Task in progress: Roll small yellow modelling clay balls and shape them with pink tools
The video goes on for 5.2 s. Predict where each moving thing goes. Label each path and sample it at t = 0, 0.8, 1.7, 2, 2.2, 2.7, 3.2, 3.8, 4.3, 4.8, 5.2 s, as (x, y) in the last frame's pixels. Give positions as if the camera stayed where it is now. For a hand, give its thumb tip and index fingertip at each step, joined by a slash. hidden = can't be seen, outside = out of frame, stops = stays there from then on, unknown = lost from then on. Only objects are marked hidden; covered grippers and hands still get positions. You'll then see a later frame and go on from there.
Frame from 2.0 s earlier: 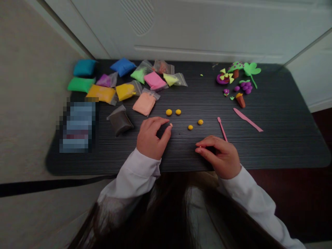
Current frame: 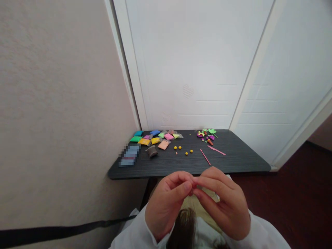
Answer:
tiny peach clay speck: hidden hidden hidden (210, 199) (216, 201) (226, 199) (199, 171) (190, 162) stops
left hand: (192, 183)/(193, 185) (196, 196)/(195, 192) (194, 186)/(200, 190) (195, 186)/(200, 196) (195, 185)/(199, 196) (193, 184)/(197, 193) (170, 159)/(173, 161) (179, 155)/(181, 155) (181, 159)/(181, 158) (182, 155)/(184, 154) (184, 155)/(183, 151)
right hand: (198, 193)/(192, 181) (203, 202)/(196, 190) (205, 197)/(201, 189) (209, 205)/(209, 197) (219, 206)/(214, 200) (229, 200)/(223, 200) (197, 162)/(197, 163) (191, 162)/(192, 163) (194, 161)/(191, 157) (195, 160)/(192, 156) (195, 159)/(192, 156)

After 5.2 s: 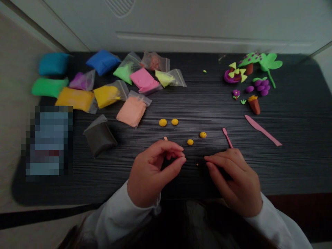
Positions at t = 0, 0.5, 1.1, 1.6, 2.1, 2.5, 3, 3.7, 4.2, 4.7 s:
left hand: (184, 161)/(183, 152) (183, 161)/(184, 152) (173, 162)/(170, 149) (161, 157)/(162, 156) (157, 150)/(159, 157) (165, 151)/(168, 162) (177, 155)/(181, 168) (183, 190)/(179, 181) (190, 200)/(187, 189) (185, 186)/(211, 169)
right hand: (211, 168)/(206, 161) (210, 166)/(206, 161) (194, 147)/(192, 138) (191, 152)/(196, 143) (195, 154)/(197, 143) (218, 168)/(215, 158) (194, 170)/(192, 161) (187, 184)/(183, 181) (199, 194)/(200, 195) (214, 169)/(213, 166)

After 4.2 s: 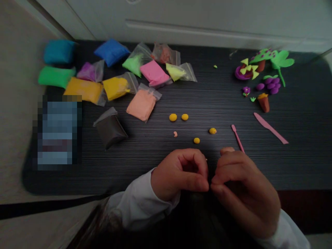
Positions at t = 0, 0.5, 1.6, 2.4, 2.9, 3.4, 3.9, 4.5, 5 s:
left hand: (210, 190)/(202, 181) (204, 177)/(227, 162) (203, 178)/(221, 171) (205, 180)/(224, 170) (207, 184)/(219, 174) (210, 188)/(222, 171) (208, 178)/(220, 166) (207, 163)/(216, 164) (213, 176)/(213, 173)
right hand: (215, 185)/(217, 186) (227, 163)/(229, 159) (220, 174)/(215, 167) (217, 174)/(216, 163) (217, 177)/(211, 168) unknown

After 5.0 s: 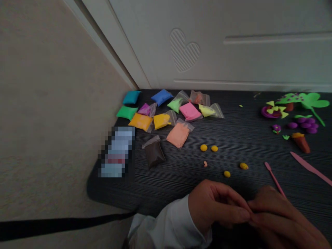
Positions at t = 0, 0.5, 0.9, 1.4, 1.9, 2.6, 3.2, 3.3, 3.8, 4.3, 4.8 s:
pink plastic clay knife: (313, 169) (313, 169) (313, 169) (313, 169) (313, 169) (313, 169) (313, 169) (313, 169) (313, 169) (313, 169) (301, 166)
left hand: (253, 217)/(252, 215) (244, 197)/(241, 201) (233, 182)/(231, 192) (235, 183)/(230, 196) (236, 185)/(233, 200) (242, 192)/(243, 200) (242, 190)/(243, 198) (239, 187)/(242, 195) (228, 181)/(238, 192) (230, 183)/(239, 193) (233, 186)/(241, 196)
right hand: (257, 215)/(253, 220) (257, 215)/(256, 215) (261, 212)/(257, 207) (258, 208)/(254, 202) (257, 207)/(254, 200) (249, 202)/(248, 198) (247, 202)/(248, 198) (251, 200)/(252, 196) (253, 183)/(250, 180) (269, 188)/(265, 179) (311, 175)/(311, 167)

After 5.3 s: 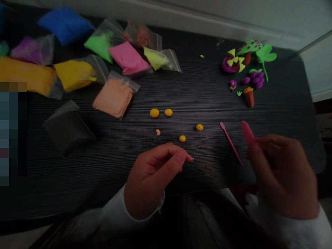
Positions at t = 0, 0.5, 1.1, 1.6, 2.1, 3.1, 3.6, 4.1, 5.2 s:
pink plastic clay knife: (250, 137) (209, 147) (206, 147) (206, 147) (205, 148) (203, 149) (205, 149) (263, 140) (251, 135)
left hand: (183, 154)/(191, 161) (183, 155)/(191, 163) (184, 155)/(192, 163) (183, 154)/(191, 162) (182, 155)/(192, 163) (184, 154)/(193, 163) (182, 154)/(192, 162) (190, 160)/(194, 164) (179, 150)/(181, 145)
right hand: (247, 149)/(252, 137) (216, 162)/(211, 148) (214, 161)/(210, 148) (214, 161)/(208, 148) (213, 162)/(208, 149) (210, 163)/(206, 150) (214, 165)/(209, 150) (257, 153)/(262, 145) (206, 149)/(204, 144)

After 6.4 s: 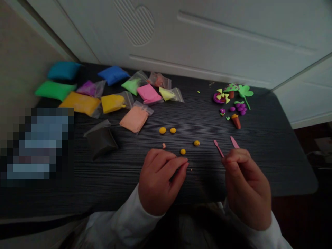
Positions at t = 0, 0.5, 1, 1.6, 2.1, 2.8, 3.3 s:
left hand: (183, 165)/(188, 162) (221, 192)/(220, 178) (194, 185)/(203, 177) (191, 168)/(195, 164) (177, 150)/(177, 163) (170, 162)/(169, 184) (170, 161)/(175, 176)
right hand: (228, 163)/(226, 163) (221, 179)/(216, 183) (211, 181)/(199, 183) (226, 166)/(216, 164) (225, 163)/(220, 160) (231, 163)/(226, 157) (229, 164)/(225, 158)

